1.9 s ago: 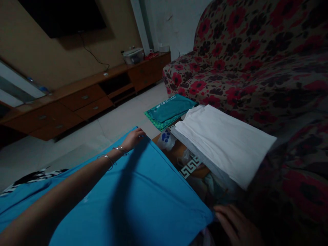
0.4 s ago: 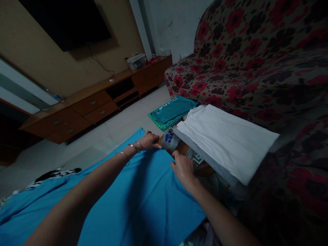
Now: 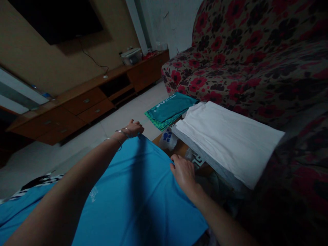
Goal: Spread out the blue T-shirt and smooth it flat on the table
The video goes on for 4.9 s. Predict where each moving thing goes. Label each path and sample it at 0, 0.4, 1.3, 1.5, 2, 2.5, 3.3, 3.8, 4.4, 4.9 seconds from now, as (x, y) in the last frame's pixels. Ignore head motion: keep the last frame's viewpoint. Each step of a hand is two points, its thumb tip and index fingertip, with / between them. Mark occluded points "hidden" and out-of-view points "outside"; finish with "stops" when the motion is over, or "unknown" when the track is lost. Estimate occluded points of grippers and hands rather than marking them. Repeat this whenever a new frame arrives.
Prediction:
blue T-shirt: (114, 213) (116, 208) (117, 204) (120, 201) (120, 202) (107, 236) outside outside outside outside
left hand: (137, 133)/(140, 135) (133, 129)/(137, 128) (138, 126)/(139, 125) (140, 124)/(141, 124) (142, 124)/(139, 123) (153, 147)/(152, 141) (170, 193)/(168, 175) outside outside unknown
right hand: (173, 164)/(173, 162) (173, 164)/(172, 162) (176, 162)/(172, 161) (176, 162)/(173, 160) (178, 159)/(174, 158) (192, 169)/(189, 162) (233, 220)/(235, 222) (233, 225)/(228, 215) (233, 233)/(233, 218) outside/(243, 232)

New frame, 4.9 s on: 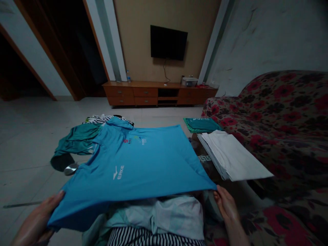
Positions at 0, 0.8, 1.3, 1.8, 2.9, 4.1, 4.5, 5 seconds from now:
blue T-shirt: (139, 163) (144, 157) (148, 156) (145, 159) (146, 160) stops
right hand: (216, 187)/(217, 188) (181, 125)/(181, 125) (183, 123)/(184, 124) (180, 123)/(178, 123) (168, 126)/(167, 126) (178, 128)/(179, 126) (179, 127)/(180, 125) (179, 124)/(180, 122)

